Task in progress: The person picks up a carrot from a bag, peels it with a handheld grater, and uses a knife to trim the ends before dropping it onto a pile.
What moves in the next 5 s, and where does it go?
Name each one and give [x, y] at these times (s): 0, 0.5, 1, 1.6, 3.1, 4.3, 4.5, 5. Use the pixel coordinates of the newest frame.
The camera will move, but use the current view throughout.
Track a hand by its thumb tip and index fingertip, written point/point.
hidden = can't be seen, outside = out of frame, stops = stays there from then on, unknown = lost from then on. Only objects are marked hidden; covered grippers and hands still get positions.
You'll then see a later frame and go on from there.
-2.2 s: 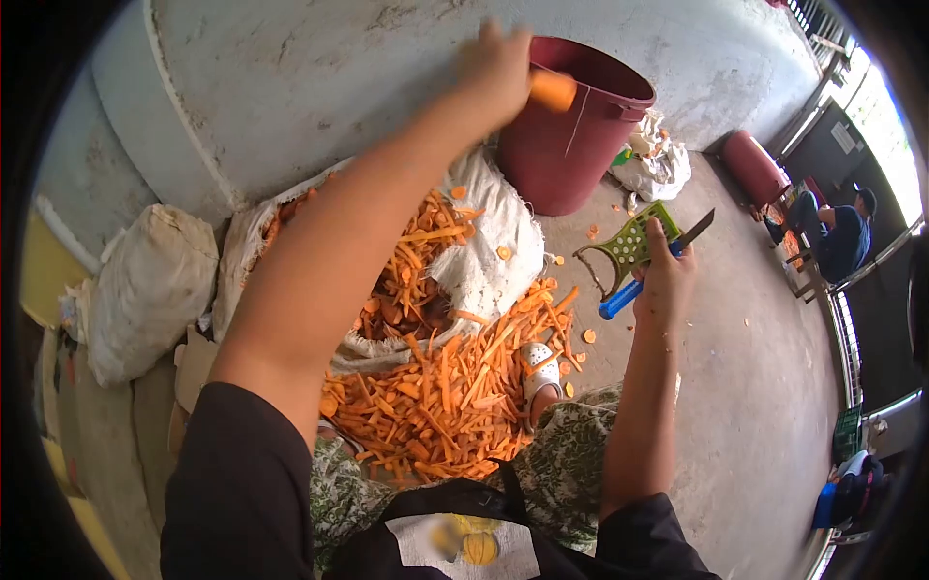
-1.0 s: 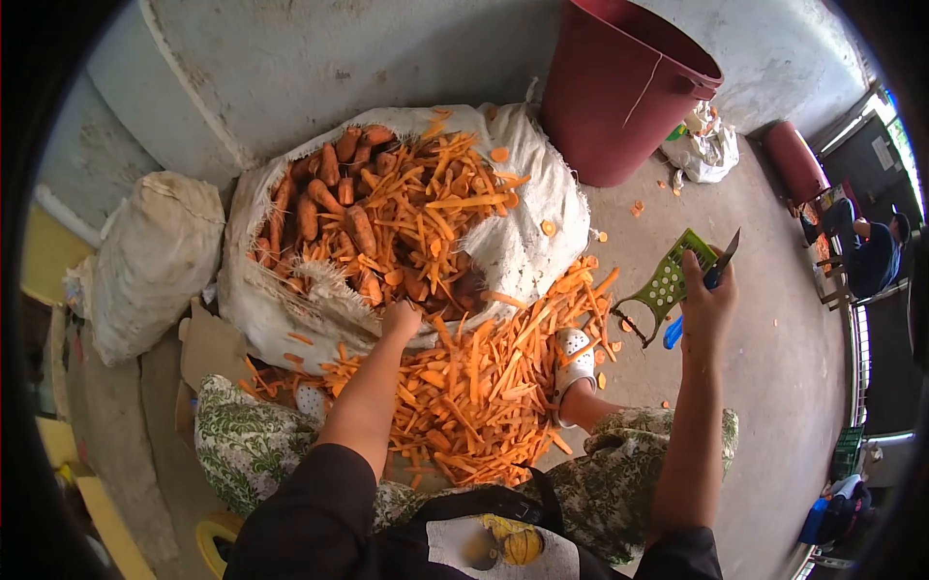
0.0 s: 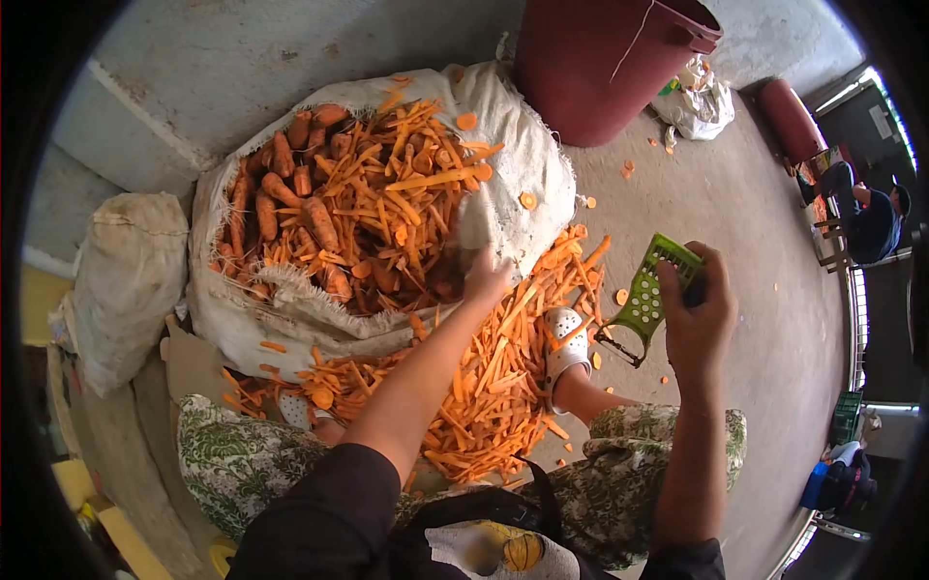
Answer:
large carrot: hidden hidden hidden [445, 219] [471, 363] [446, 482] [429, 481] [440, 491]
green grater-peeler: [650, 294] [642, 295] [639, 296] [638, 297] [645, 313] [480, 390] [421, 448] [468, 357]
blue-handled knife: [695, 290] [688, 288] [681, 289] [686, 279] [682, 284] [538, 378] [469, 411] [518, 326]
left hand: [509, 262]/[485, 245] [520, 277]/[496, 247] [451, 261]/[448, 263] [451, 231]/[436, 232] [459, 293]/[475, 322] [425, 441]/[473, 443] [397, 431]/[445, 433] [426, 456]/[466, 467]
right hand: [663, 266]/[685, 253] [655, 267]/[676, 252] [650, 268]/[670, 256] [652, 262]/[669, 251] [660, 280]/[675, 261] [508, 336]/[492, 350] [424, 398]/[435, 401] [506, 312]/[512, 306]

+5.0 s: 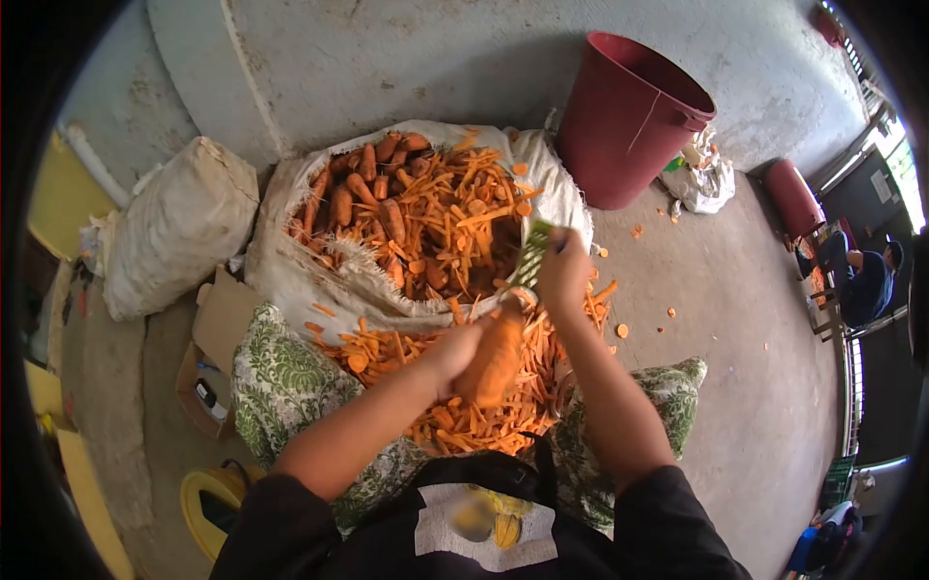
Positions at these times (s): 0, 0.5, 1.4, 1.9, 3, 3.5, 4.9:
large carrot: [495, 355] [475, 326] [485, 339] [499, 343] [485, 319] [493, 345] [457, 320]
green grater-peeler: [528, 264] [499, 284] [496, 296] [573, 253] [530, 265] [498, 298] [517, 307]
blue-handled knife: [559, 246] [533, 269] [532, 271] [588, 277] [562, 261] [528, 270] [577, 316]
left hand: [495, 319]/[517, 336] [471, 289]/[495, 299] [482, 287]/[507, 300] [499, 311]/[519, 329] [479, 296]/[503, 304] [491, 302]/[514, 312] [467, 297]/[466, 299]
right hand: [555, 233]/[555, 239] [514, 243]/[510, 251] [515, 248]/[513, 260] [598, 230]/[592, 241] [558, 228]/[546, 239] [516, 252]/[523, 269] [536, 307]/[540, 305]

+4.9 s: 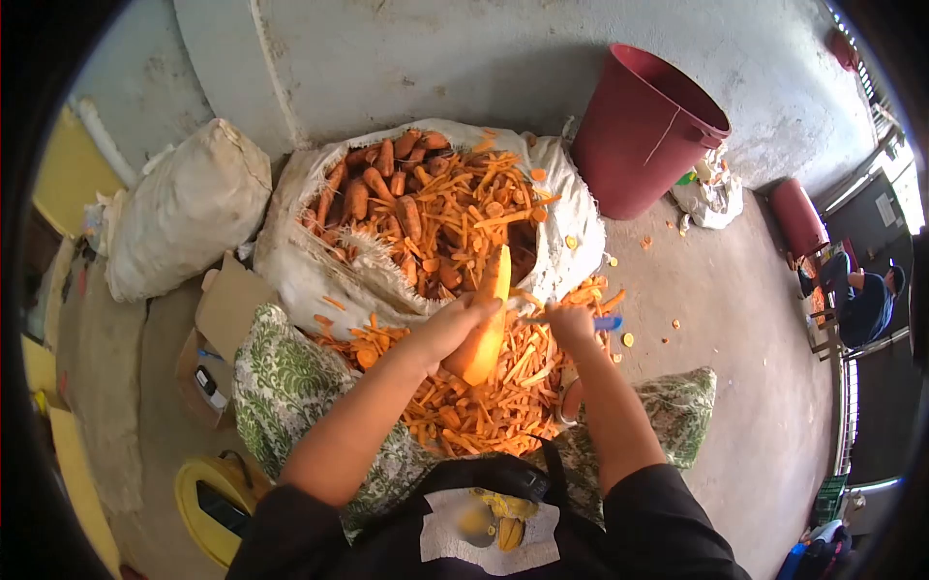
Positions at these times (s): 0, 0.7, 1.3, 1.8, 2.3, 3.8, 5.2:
large carrot: [486, 322] [490, 317] [513, 331] [516, 340] [500, 307] [501, 332] [497, 296]
green grater-peeler: [534, 312] [514, 295] [528, 304] [585, 251] [576, 256] [542, 268] [591, 254]
blue-handled knife: [592, 323] [554, 272] [566, 281] [615, 253] [612, 249] [577, 261] [588, 298]
left hand: [501, 300]/[494, 302] [479, 278]/[517, 289] [505, 294]/[535, 304] [516, 309]/[533, 333] [492, 283]/[517, 294] [505, 296]/[524, 311] [485, 264]/[503, 276]
right hand: [553, 312]/[557, 311] [536, 245]/[530, 256] [552, 258]/[551, 266] [616, 223]/[604, 237] [608, 221]/[602, 233] [571, 229]/[559, 243] [623, 236]/[612, 246]

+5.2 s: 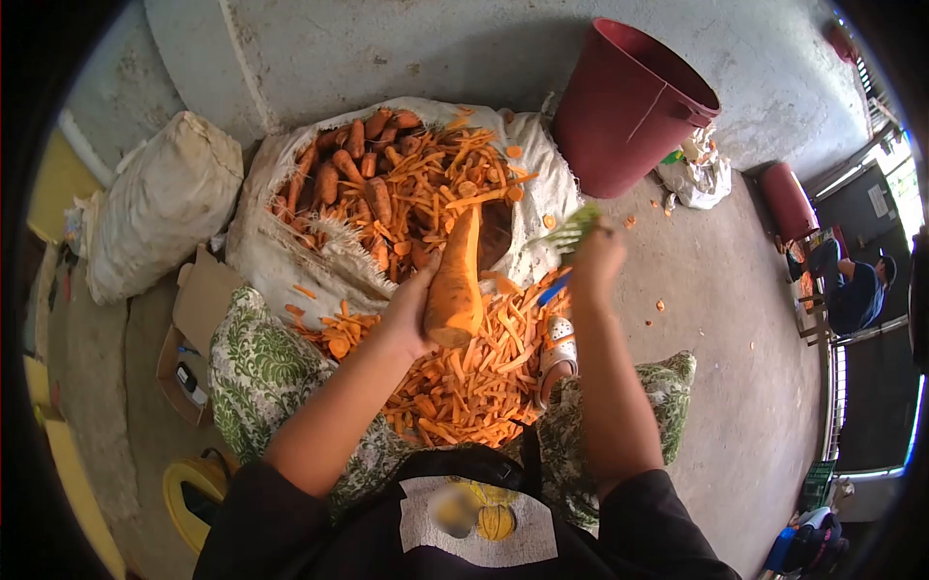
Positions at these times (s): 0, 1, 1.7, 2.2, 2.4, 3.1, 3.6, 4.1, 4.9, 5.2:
large carrot: [456, 286] [477, 337] [461, 313] [457, 317] [459, 327] [485, 332] [460, 329] [481, 341] [466, 336] [486, 347]
green grater-peeler: [563, 236] [512, 254] [530, 246] [498, 273] [479, 292] [581, 234] [486, 282] [567, 236] [485, 292] [584, 245]
blue-handled knife: [560, 284] [552, 242] [571, 226] [539, 261] [523, 269] [610, 246] [528, 268] [598, 231] [527, 270] [613, 246]
left hand: [442, 252]/[463, 263] [468, 287]/[494, 301] [449, 277]/[475, 288] [454, 278]/[480, 284] [459, 279]/[487, 280] [481, 298]/[503, 306] [457, 283]/[484, 288] [473, 306]/[498, 321] [460, 285]/[488, 293] [484, 308]/[506, 323]
right hand: [599, 217]/[586, 228] [548, 215]/[544, 233] [562, 205]/[560, 211] [529, 226]/[517, 240] [509, 237]/[502, 251] [619, 206]/[614, 222] [505, 239]/[508, 244] [597, 217]/[600, 228] [512, 246]/[517, 250] [617, 227]/[615, 236]

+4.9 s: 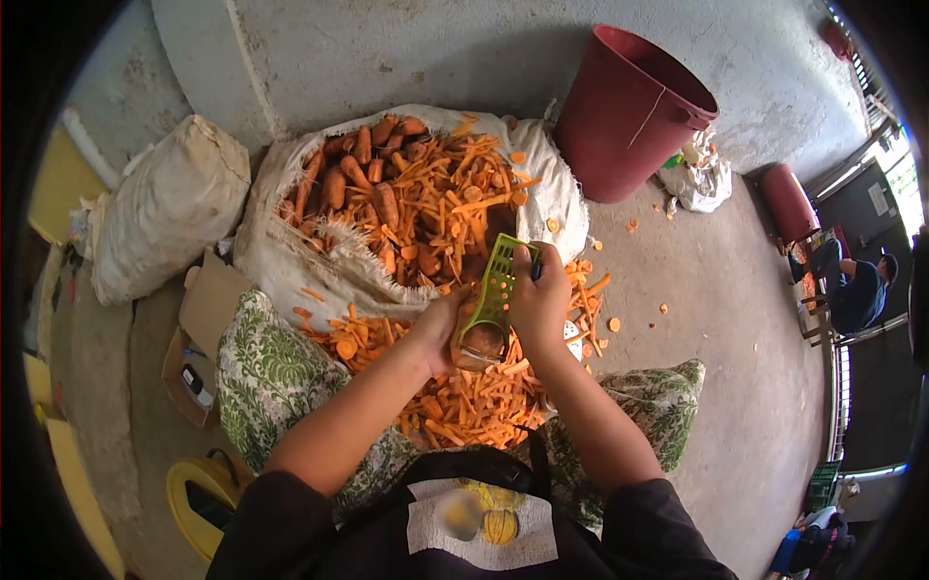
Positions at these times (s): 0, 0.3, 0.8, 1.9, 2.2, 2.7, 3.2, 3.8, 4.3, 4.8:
large carrot: [476, 335] [497, 344] [470, 340] [480, 329] [478, 331] [480, 333] [472, 355] [469, 336] [486, 348] [487, 330]
green grater-peeler: [495, 291] [588, 247] [479, 299] [500, 288] [499, 290] [568, 241] [508, 280] [485, 300] [516, 277] [570, 241]
blue-handled knife: [536, 270] [617, 248] [516, 276] [544, 271] [541, 270] [599, 250] [554, 260] [533, 277] [552, 260] [597, 245]
left hand: [470, 285]/[498, 293] [494, 306]/[516, 321] [463, 288]/[488, 295] [486, 275]/[513, 287] [485, 279]/[510, 290] [478, 290]/[504, 312] [477, 297]/[503, 314] [473, 285]/[498, 300] [490, 302]/[511, 324] [506, 338]/[504, 303]
right hand: [521, 247]/[526, 251] [620, 229]/[619, 238] [499, 254]/[508, 253] [525, 243]/[525, 244] [528, 246]/[533, 253] [603, 215]/[590, 226] [540, 237]/[544, 239] [515, 251]/[515, 253] [548, 237]/[548, 245] [600, 212]/[586, 222]

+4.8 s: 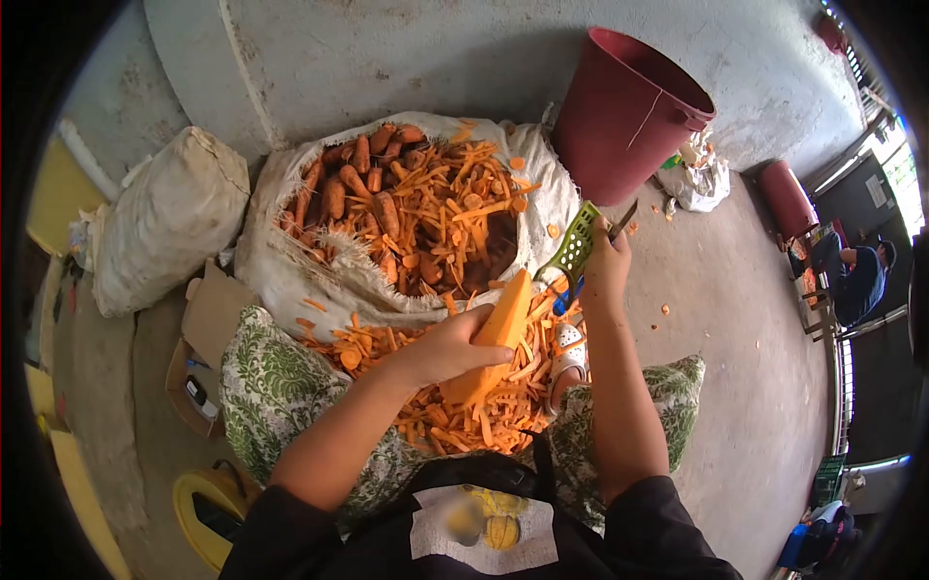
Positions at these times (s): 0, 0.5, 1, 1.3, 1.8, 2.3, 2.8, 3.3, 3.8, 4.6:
large carrot: [492, 339] [482, 301] [491, 339] [487, 332] [477, 327] [485, 325] [489, 328] [492, 300] [489, 300] [496, 295]
green grater-peeler: [572, 248] [520, 341] [491, 372] [474, 390] [494, 386] [489, 390] [492, 395] [529, 306] [518, 334] [513, 343]
blue-handled knife: [599, 251] [523, 294] [512, 354] [505, 389] [505, 336] [501, 410] [503, 411] [552, 276] [539, 307] [529, 317]
left hand: [511, 347]/[508, 312] [487, 335]/[476, 300] [510, 375]/[511, 348] [502, 355]/[505, 323] [449, 259]/[472, 268] [467, 266]/[492, 262] [479, 266]/[499, 261] [495, 323]/[474, 297] [488, 321]/[471, 301] [474, 298]/[476, 268]
right hand: [602, 218]/[587, 228] [512, 297]/[523, 292] [484, 323]/[483, 311] [461, 333]/[442, 313] [478, 322]/[472, 321] [463, 336]/[454, 315] [472, 326]/[455, 318] [544, 275]/[553, 277] [522, 294]/[535, 294] [506, 292]/[497, 282]

